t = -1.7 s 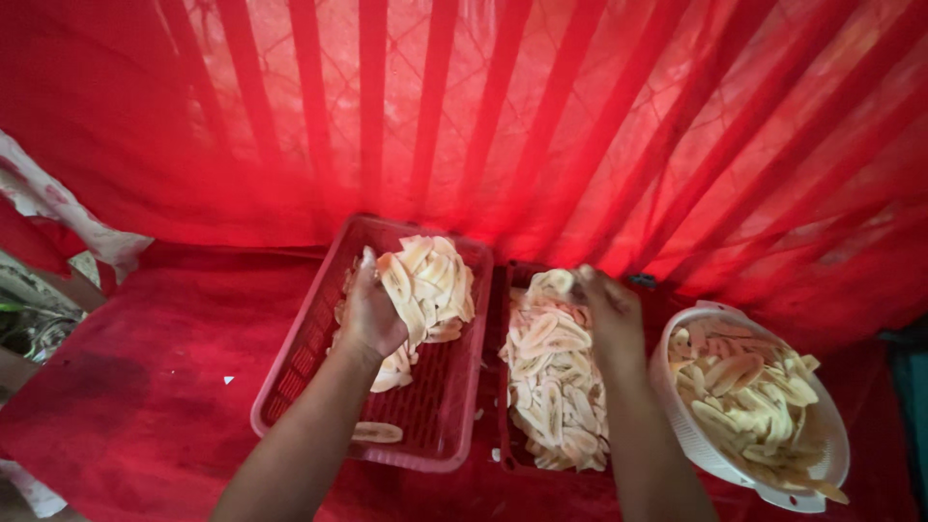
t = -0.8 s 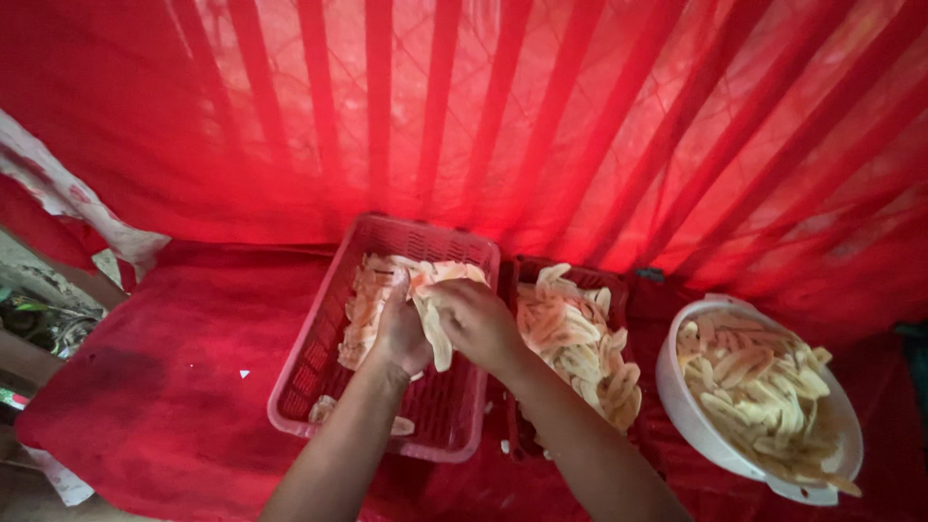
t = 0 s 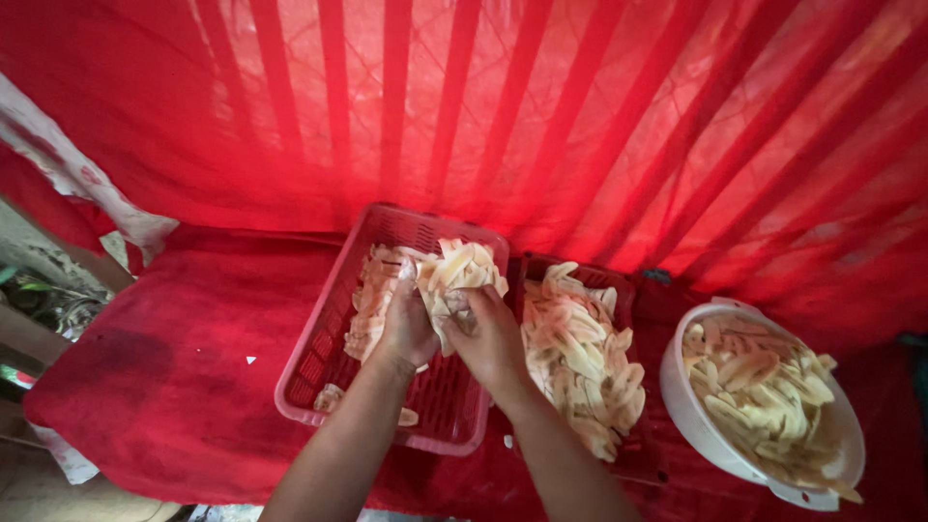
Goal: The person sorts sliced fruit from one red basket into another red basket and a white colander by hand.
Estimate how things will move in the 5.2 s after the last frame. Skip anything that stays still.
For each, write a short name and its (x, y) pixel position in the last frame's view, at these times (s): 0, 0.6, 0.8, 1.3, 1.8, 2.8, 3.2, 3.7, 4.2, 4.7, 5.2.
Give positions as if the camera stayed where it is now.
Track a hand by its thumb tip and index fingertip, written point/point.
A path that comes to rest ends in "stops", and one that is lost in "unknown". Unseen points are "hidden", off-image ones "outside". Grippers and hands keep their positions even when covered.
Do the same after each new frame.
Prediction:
left hand: (408, 261)/(458, 259) (401, 260)/(451, 251) (403, 267)/(448, 254) (418, 273)/(455, 261) (419, 275)/(458, 261) (419, 277)/(457, 267) (422, 274)/(462, 266) (423, 279)/(458, 267) (421, 271)/(459, 265) (424, 276)/(451, 263) (418, 271)/(450, 257)
right hand: (446, 323)/(452, 299) (587, 342)/(590, 319) (548, 334)/(550, 317) (446, 311)/(456, 275) (461, 313)/(463, 300) (482, 303)/(494, 274) (477, 296)/(491, 275) (516, 278)/(513, 268) (480, 327)/(486, 295) (476, 324)/(472, 285) (529, 278)/(523, 258)

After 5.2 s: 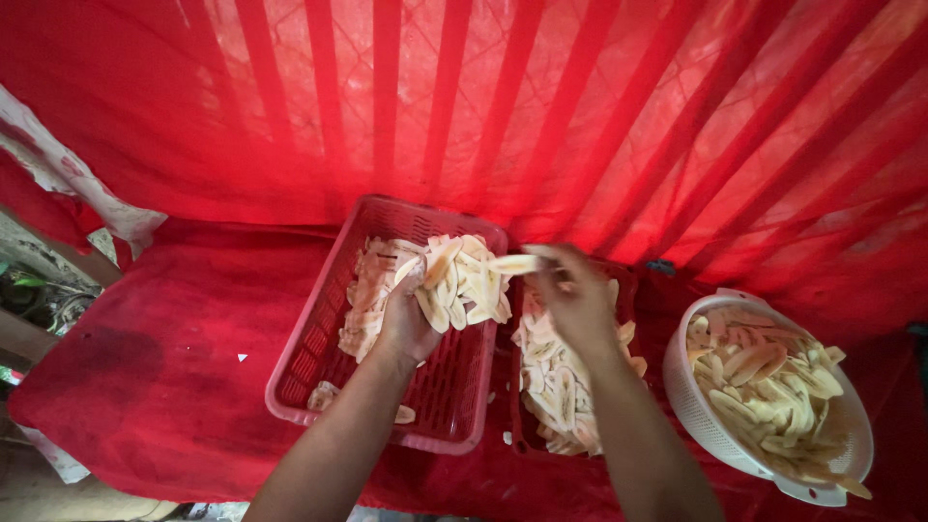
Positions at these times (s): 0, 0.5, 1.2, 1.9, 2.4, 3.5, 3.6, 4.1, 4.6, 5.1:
bunch of banana slices: (461, 281) (462, 278) (465, 280) (462, 280) (464, 283) (477, 297) stops
pale banana slice: hidden hidden hidden (491, 294) (552, 286) hidden hidden hidden hidden hidden
pale banana slice: hidden hidden hidden hidden hidden (544, 256) (578, 268) hidden hidden hidden
pale banana slice: hidden hidden hidden hidden hidden hidden hidden hidden (472, 298) (565, 321)
left hand: (422, 263)/(454, 248) (434, 270)/(465, 259) (430, 276)/(459, 253) (416, 272)/(456, 254) (420, 266)/(460, 252) (438, 271)/(484, 264) (432, 268)/(481, 261) (431, 263)/(476, 268) (443, 272)/(482, 277) (432, 265)/(474, 264)
right hand: (536, 271)/(530, 251) (492, 289)/(508, 266) (519, 280)/(519, 256) (495, 310)/(499, 280) (567, 292)/(565, 273) (559, 256)/(558, 225) (592, 266)/(585, 240) (487, 291)/(494, 261) (479, 295)/(491, 278) (582, 322)/(572, 287)

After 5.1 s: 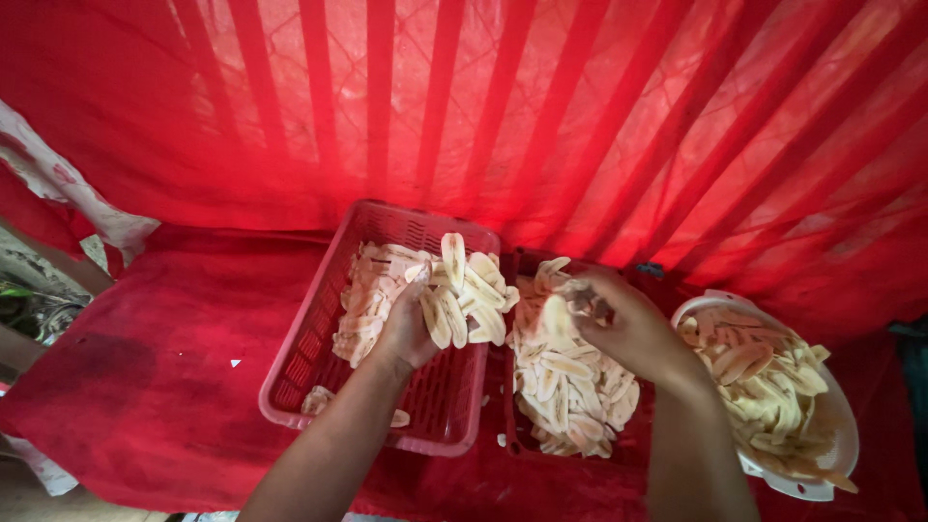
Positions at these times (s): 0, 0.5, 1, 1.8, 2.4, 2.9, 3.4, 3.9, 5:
bunch of banana slices: (465, 296) (480, 315) (483, 317) (480, 312) (487, 322) (473, 298) stops
long banana slice: (454, 260) (479, 270) (493, 245) hidden hidden hidden hidden hidden hidden
left hand: (425, 266)/(467, 264) (450, 282)/(483, 283) (467, 297)/(488, 283) (467, 290)/(490, 286) (473, 298)/(495, 288) (435, 276)/(469, 267) (427, 271)/(465, 276) (427, 268)/(474, 265) (415, 267)/(460, 269)
right hand: (575, 319)/(565, 285) (482, 252)/(481, 229) (506, 228)/(504, 217) (558, 303)/(559, 296) (553, 277)/(547, 257) (462, 357)/(451, 325) (475, 290)/(465, 274) (512, 325)/(504, 302) (511, 268)/(501, 247)

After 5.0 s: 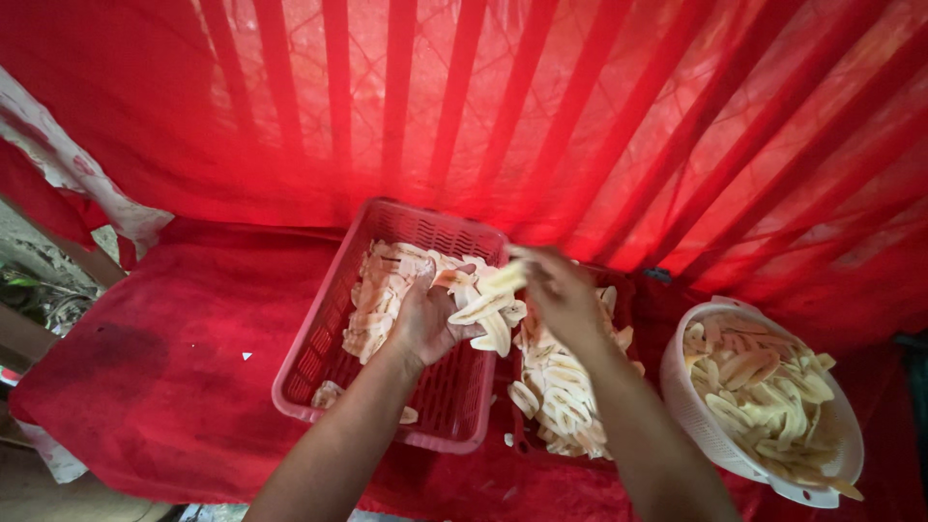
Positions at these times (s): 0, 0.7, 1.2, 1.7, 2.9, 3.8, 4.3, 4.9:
small oval banana slice: (523, 399) (523, 399) (523, 399) (523, 399) (523, 399) (523, 399) (523, 399) (545, 394)
curved banana slice: hidden hidden (493, 291) (492, 266) hidden hidden hidden hidden
left hand: (428, 269)/(471, 273) (443, 275)/(487, 278) (461, 284)/(488, 277) (477, 307)/(479, 277) (489, 309)/(491, 297) (488, 305)/(495, 295) (458, 290)/(469, 275) (456, 279)/(466, 269)
right hand: (523, 273)/(514, 252) (515, 333)/(501, 308) (510, 290)/(509, 278) (512, 275)/(507, 258) (494, 275)/(495, 264) (508, 283)/(511, 280) (606, 292)/(604, 273) (545, 406)/(538, 384)

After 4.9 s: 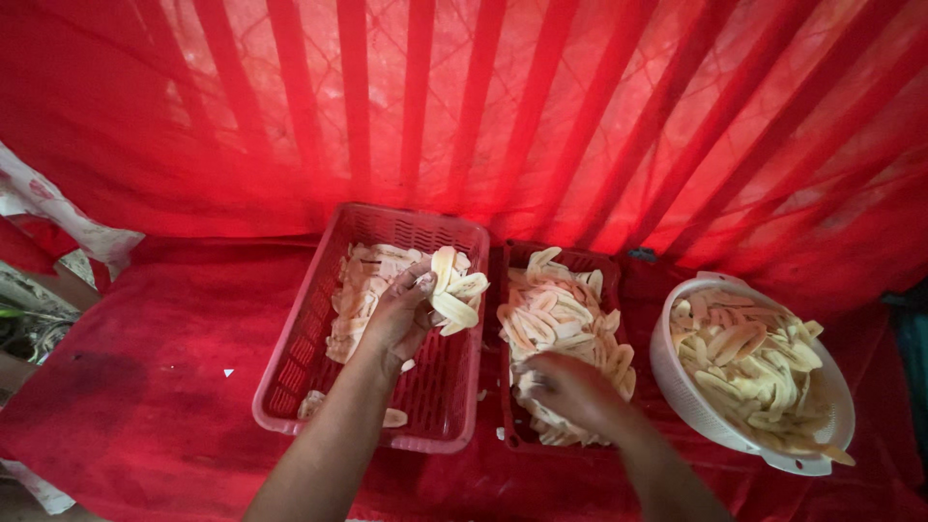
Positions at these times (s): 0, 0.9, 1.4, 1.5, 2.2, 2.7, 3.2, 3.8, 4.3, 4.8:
left hand: (430, 276)/(439, 264) (429, 274)/(441, 255) (436, 280)/(437, 253) (437, 281)/(438, 256) (439, 286)/(447, 268) (453, 305)/(456, 272) (450, 295)/(453, 273) (441, 291)/(451, 272) (442, 287)/(449, 269) (449, 291)/(453, 276)
right hand: (529, 396)/(521, 374) (509, 299)/(501, 293) (522, 328)/(525, 315) (488, 322)/(489, 306) (539, 329)/(538, 311) (468, 292)/(463, 279) (549, 299)/(545, 289) (477, 290)/(481, 280) (552, 304)/(553, 290) (528, 319)/(525, 308)

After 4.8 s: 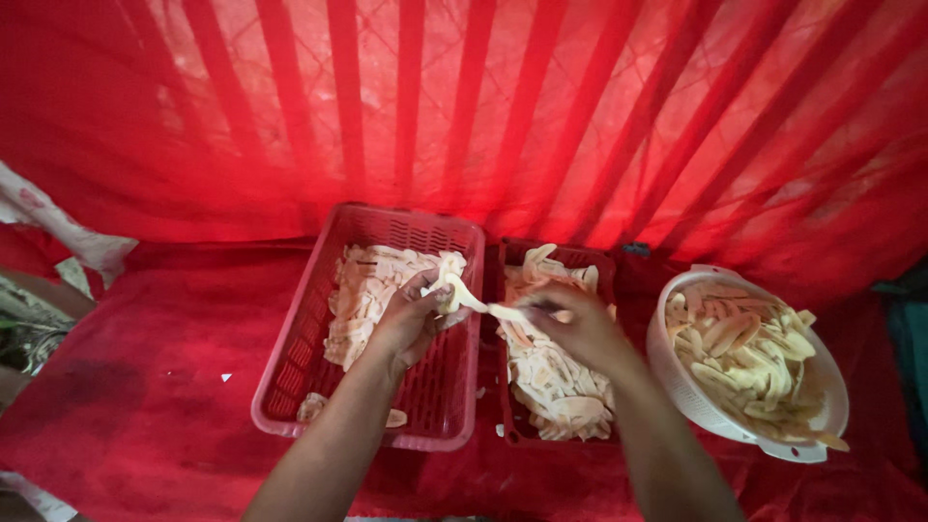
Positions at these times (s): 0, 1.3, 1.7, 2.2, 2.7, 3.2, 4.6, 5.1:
bunch of banana slices: (454, 289) (480, 306) (454, 298) (467, 309) hidden hidden hidden hidden
left hand: (447, 289)/(451, 273) (475, 312)/(488, 296) (463, 301)/(472, 280) (455, 294)/(483, 284) (476, 311)/(486, 281) (523, 332)/(511, 284) (404, 332)/(403, 332) (401, 310)/(418, 296)
right hand: (527, 315)/(523, 304) (496, 302)/(495, 276) (544, 337)/(536, 317) (490, 324)/(479, 297) (559, 317)/(560, 315) (559, 351)/(554, 338) (601, 393)/(600, 384) (601, 392)/(599, 385)

